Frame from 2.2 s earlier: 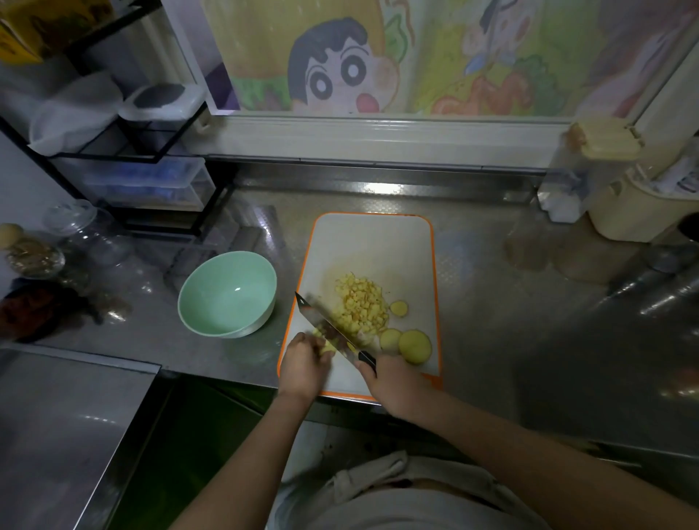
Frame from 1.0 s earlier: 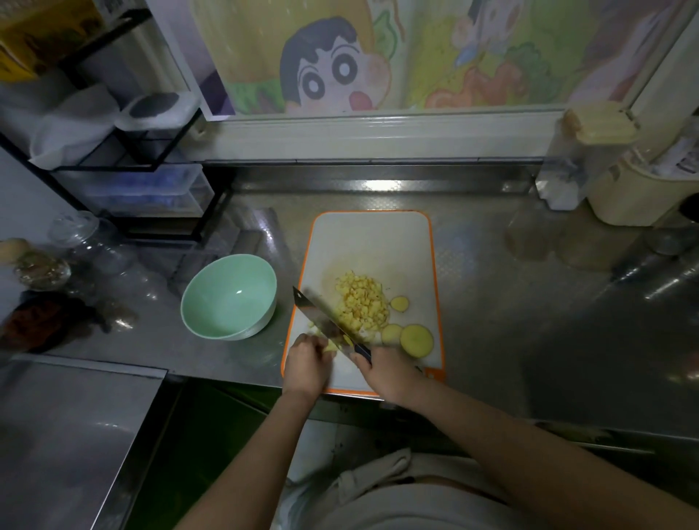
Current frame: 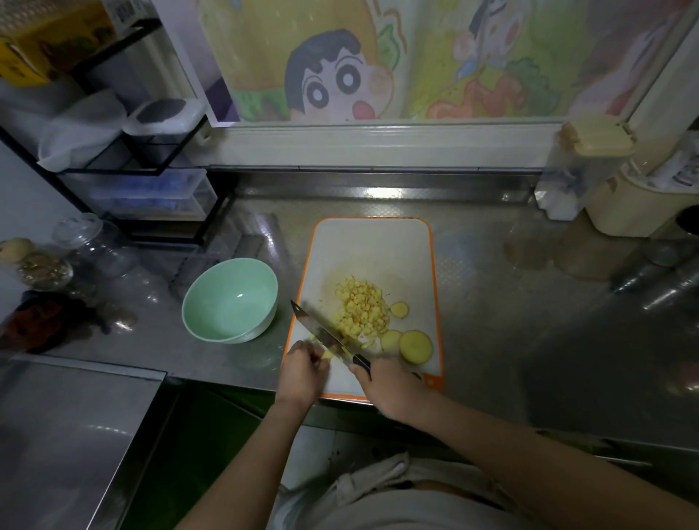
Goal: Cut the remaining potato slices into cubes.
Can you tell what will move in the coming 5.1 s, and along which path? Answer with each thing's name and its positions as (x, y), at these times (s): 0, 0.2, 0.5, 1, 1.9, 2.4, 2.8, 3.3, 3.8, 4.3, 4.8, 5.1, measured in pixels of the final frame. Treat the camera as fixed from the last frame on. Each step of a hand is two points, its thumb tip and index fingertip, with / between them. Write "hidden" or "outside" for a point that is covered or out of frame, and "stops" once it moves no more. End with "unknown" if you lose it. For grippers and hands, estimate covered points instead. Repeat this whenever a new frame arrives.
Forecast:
black-handled kitchen knife: (331, 341) (329, 342) (327, 343) (331, 338) (335, 340) (330, 346) (328, 344) (336, 335) (330, 346) (327, 343) (345, 321) (362, 307)
left hand: (322, 360)/(322, 360) (322, 361)/(320, 361) (322, 361)/(319, 362) (326, 359)/(322, 362) (326, 360)/(322, 359) (326, 358)/(322, 361) (326, 362)/(323, 363) (330, 360)/(323, 353) (322, 364)/(324, 366) (324, 362)/(325, 364) (315, 352)/(318, 340) (329, 353)/(323, 340)
right hand: (350, 361)/(371, 386) (349, 362)/(367, 382) (348, 363)/(364, 371) (351, 359)/(367, 376) (353, 361)/(368, 385) (351, 371)/(373, 392) (349, 368)/(365, 391) (355, 357)/(368, 377) (350, 367)/(372, 389) (347, 366)/(363, 387) (365, 345)/(379, 370) (379, 333)/(388, 359)

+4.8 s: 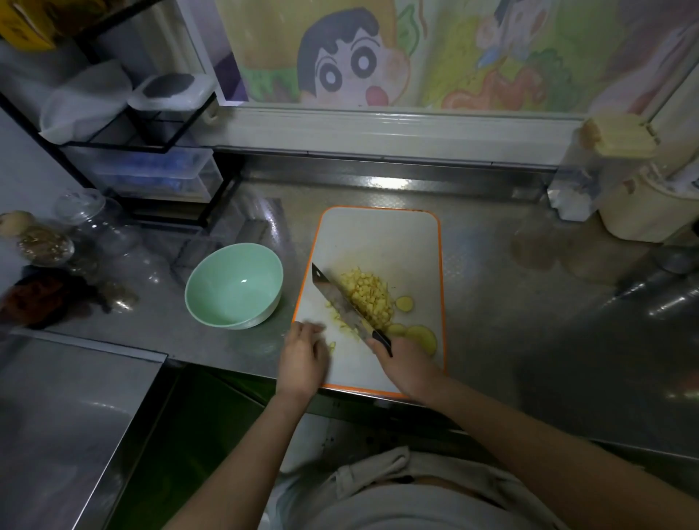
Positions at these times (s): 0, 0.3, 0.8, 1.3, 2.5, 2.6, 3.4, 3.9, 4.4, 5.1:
black-handled kitchen knife: (351, 313) (368, 299) (375, 300) (375, 295) (380, 296) (381, 296) (387, 294) (359, 313) (364, 308) (366, 299)
left hand: (318, 342)/(321, 330) (332, 344)/(326, 330) (344, 325)/(346, 315) (334, 312)/(331, 313) (332, 325)/(328, 315) (335, 320)/(330, 315) (358, 321)/(363, 316) (326, 322)/(323, 313) (340, 324)/(332, 320) (385, 312)/(376, 310)
right hand: (370, 338)/(383, 364) (384, 326)/(392, 353) (391, 328)/(400, 353) (389, 323)/(399, 350) (392, 324)/(402, 349) (394, 324)/(405, 348) (399, 324)/(411, 349) (378, 338)/(392, 336) (390, 333)/(398, 339) (387, 337)/(396, 329)

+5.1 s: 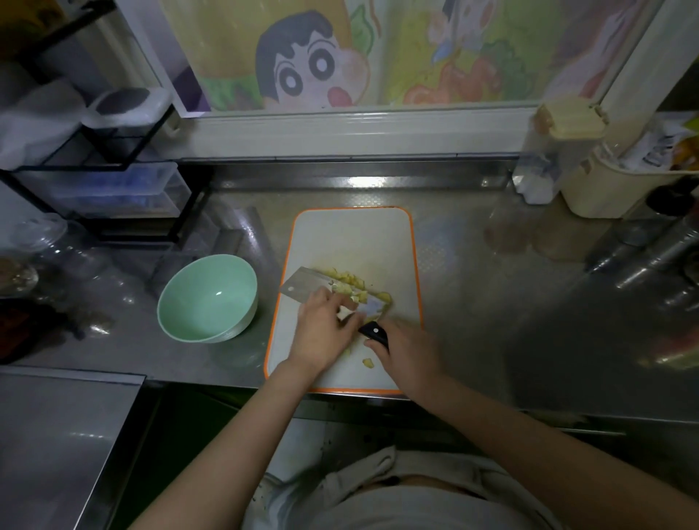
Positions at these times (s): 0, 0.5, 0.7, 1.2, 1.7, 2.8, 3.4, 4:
black-handled kitchen knife: (341, 299) (335, 305) (333, 306) (342, 299) (352, 292) (338, 296) (328, 312) (346, 301)
left hand: (360, 310)/(352, 310) (370, 322)/(364, 323) (365, 323)/(363, 326) (356, 317)/(360, 317) (317, 323)/(320, 315) (346, 307)/(342, 308) (365, 323)/(363, 326) (305, 314)/(305, 315)
right hand: (364, 335)/(373, 326) (364, 340)/(373, 329) (363, 343)/(374, 331) (367, 331)/(375, 323) (375, 320)/(383, 312) (365, 330)/(369, 316) (360, 347)/(364, 329) (372, 333)/(380, 328)

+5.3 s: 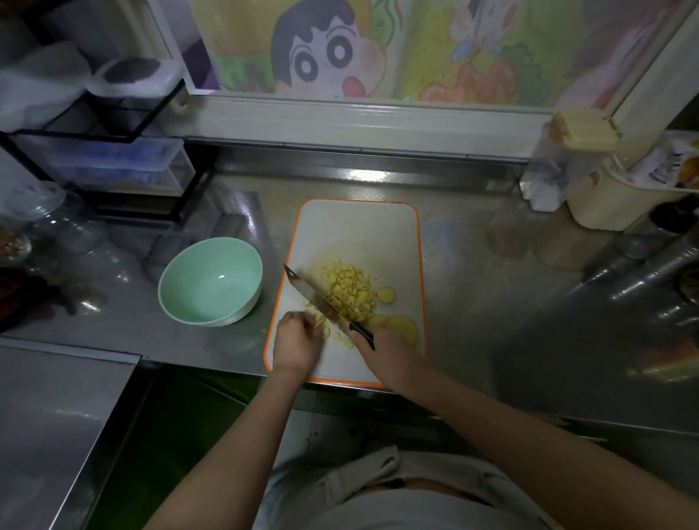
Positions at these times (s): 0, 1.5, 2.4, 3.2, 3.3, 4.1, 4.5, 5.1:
black-handled kitchen knife: (329, 309) (320, 299) (319, 294) (311, 302) (312, 301) (310, 304) (321, 299) (312, 308)
right hand: (350, 331)/(363, 351) (341, 318)/(361, 339) (339, 315)/(356, 337) (334, 321)/(353, 339) (334, 322)/(352, 338) (333, 327)/(348, 338) (340, 325)/(352, 341) (333, 332)/(349, 345)

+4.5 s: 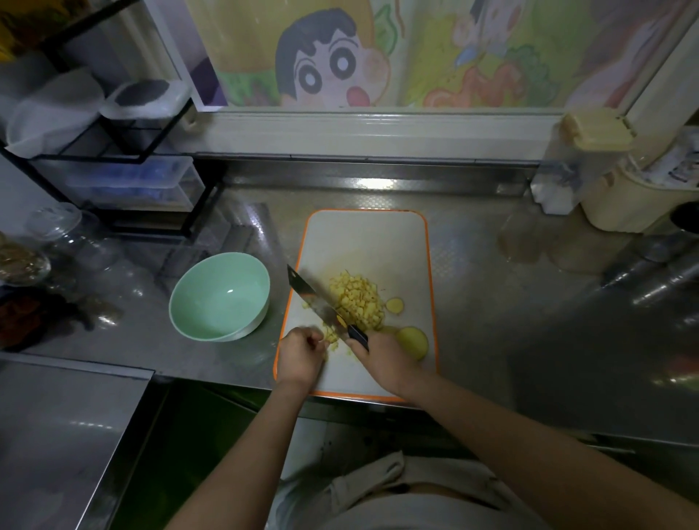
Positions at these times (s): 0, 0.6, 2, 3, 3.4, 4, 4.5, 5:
black-handled kitchen knife: (328, 313) (319, 321) (373, 273) (404, 277) (381, 282) (366, 287) (397, 270) (423, 274)
large round potato slice: (412, 342) (412, 342) (412, 342) (414, 347) (393, 354) (323, 328) stops
left hand: (325, 342)/(323, 341) (318, 344)/(323, 345) (357, 327)/(353, 308) (403, 351)/(404, 316) (382, 358)/(388, 334) (332, 331)/(315, 324) (372, 308)/(371, 286) (391, 310)/(398, 291)
right hand: (347, 338)/(361, 354) (341, 346)/(357, 358) (390, 307)/(400, 327) (417, 312)/(425, 332) (396, 318)/(402, 334) (383, 319)/(392, 340) (412, 305)/(415, 319) (434, 308)/(432, 325)

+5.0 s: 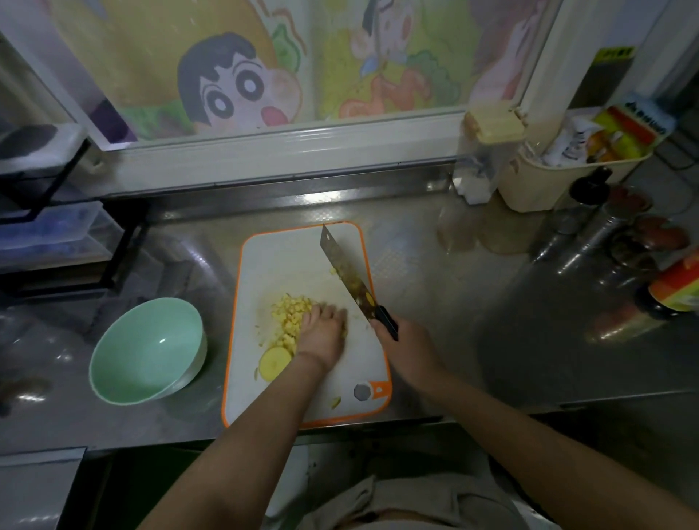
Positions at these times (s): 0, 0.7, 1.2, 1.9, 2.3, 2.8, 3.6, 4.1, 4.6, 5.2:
black-handled kitchen knife: (357, 286) (312, 301) (303, 313) (289, 319) (291, 319) (283, 329) (273, 337) (280, 349) (278, 352) (275, 355)
large round potato slice: (275, 364) (279, 363) (280, 360) (277, 376) (270, 371) (279, 378) (256, 383) (266, 374) stops
small round potato slice: hidden hidden hidden hidden hidden (278, 376) (246, 368) (260, 373) stops
left hand: (335, 327)/(341, 306) (261, 353)/(258, 353) (298, 366)/(272, 341) (296, 377)/(261, 365) (286, 374)/(258, 356) (288, 381)/(274, 359) (243, 366)/(243, 368) (262, 378)/(248, 372) (253, 375)/(244, 375) (264, 379)/(248, 378)
right hand: (371, 319)/(375, 335) (334, 335)/(347, 355) (327, 343)/(342, 361) (314, 350)/(330, 367) (316, 350)/(327, 365) (308, 358)/(323, 377) (298, 364)/(317, 383) (302, 375)/(314, 397) (301, 380)/(312, 397) (298, 382)/(311, 399)

